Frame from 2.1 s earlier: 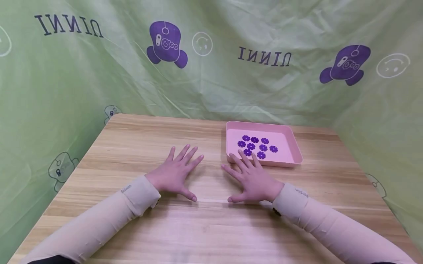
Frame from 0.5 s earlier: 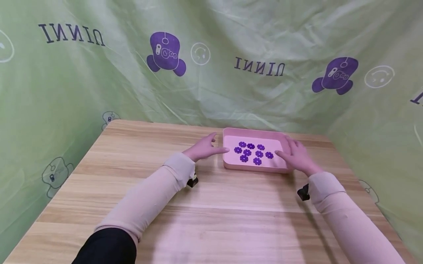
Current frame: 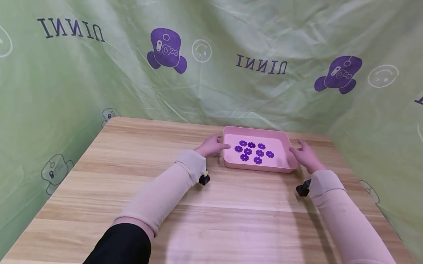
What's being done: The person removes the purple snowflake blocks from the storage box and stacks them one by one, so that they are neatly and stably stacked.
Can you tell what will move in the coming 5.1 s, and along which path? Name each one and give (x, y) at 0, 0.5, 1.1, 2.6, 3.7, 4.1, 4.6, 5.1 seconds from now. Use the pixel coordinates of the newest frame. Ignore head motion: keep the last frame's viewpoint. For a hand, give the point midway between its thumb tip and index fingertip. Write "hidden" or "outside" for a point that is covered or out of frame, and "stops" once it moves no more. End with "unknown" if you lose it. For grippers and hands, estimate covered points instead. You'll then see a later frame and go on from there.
pink plastic tray: (258, 150) (257, 150) (240, 157) (216, 172) stops
purple snowflake block: (270, 154) (268, 155) (253, 162) (230, 178) (230, 178) (228, 180) (229, 181) (233, 175)
purple snowflake block: (261, 146) (260, 147) (245, 154) (220, 167) stops
purple snowflake block: (260, 153) (258, 153) (242, 161) (216, 177) stops
purple snowflake block: (258, 160) (256, 161) (239, 169) (212, 187) stops
left hand: (226, 141) (223, 144) (204, 151) (182, 173) (181, 175) unknown
right hand: (296, 144) (294, 151) (277, 156) (254, 168) (236, 173) (228, 180) (229, 182) (237, 173)

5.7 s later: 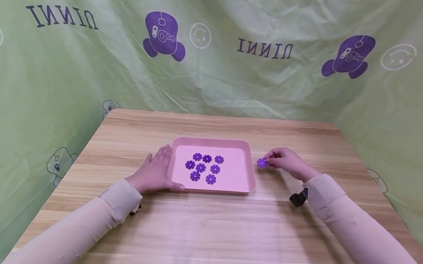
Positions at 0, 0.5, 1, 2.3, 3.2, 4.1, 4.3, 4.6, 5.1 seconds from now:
purple snowflake block: (262, 163) (280, 170) (284, 170) stops
purple snowflake block: (219, 159) (219, 159) (219, 159) (219, 159) (219, 159) (218, 159) (219, 159) (220, 159) (226, 152)
right hand: (266, 162) (284, 168) (288, 170) (265, 154) (220, 156) (220, 162) (221, 161) (224, 157) (229, 150)

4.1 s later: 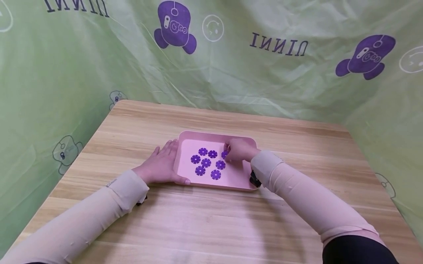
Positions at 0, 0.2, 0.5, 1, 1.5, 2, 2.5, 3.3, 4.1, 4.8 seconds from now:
purple snowflake block: (225, 155) (226, 156) (227, 156) (234, 149) (243, 146) (263, 147) (282, 156) (292, 170) stops
right hand: (227, 158) (228, 158) (230, 154) (236, 147) (246, 145) (267, 146) (286, 155) (296, 169) stops

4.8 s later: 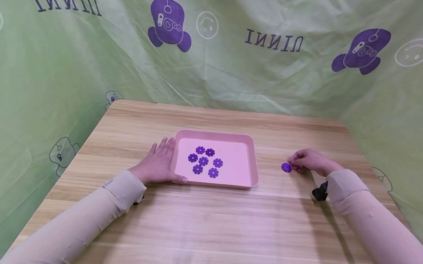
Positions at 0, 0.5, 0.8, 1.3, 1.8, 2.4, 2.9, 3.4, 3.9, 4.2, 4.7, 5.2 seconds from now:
purple snowflake block: (218, 163) (218, 163) (218, 163) (218, 163) (218, 163) (217, 163) (217, 163) (218, 165) (220, 164) (221, 163) (226, 156) (236, 152)
right hand: (292, 164) (271, 150) (249, 145) (225, 149) (217, 159) (219, 165) (220, 164) (221, 165) (222, 164) (225, 161) (228, 154) (239, 150)

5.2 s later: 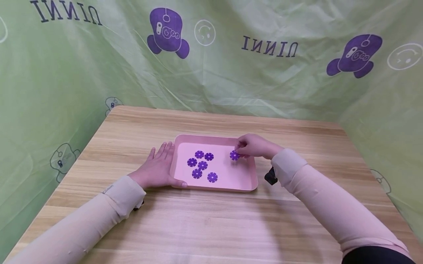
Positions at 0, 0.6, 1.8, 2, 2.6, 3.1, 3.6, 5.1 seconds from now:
purple snowflake block: (235, 155) (246, 151) (271, 154) (277, 156) (286, 166) (287, 169) stops
right hand: (237, 153) (249, 150) (275, 153) (280, 155) (289, 165) (291, 168) (290, 168) (257, 152)

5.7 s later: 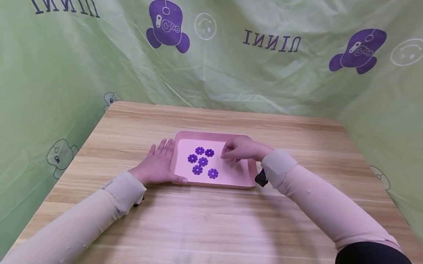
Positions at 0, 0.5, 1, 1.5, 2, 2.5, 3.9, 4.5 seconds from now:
purple snowflake block: (213, 174) (213, 174) (213, 175) (213, 175) (217, 174) (233, 146) (267, 144) (282, 152)
right hand: (223, 159) (213, 169) (209, 175) (211, 176) (217, 171) (234, 146) (272, 144) (286, 152)

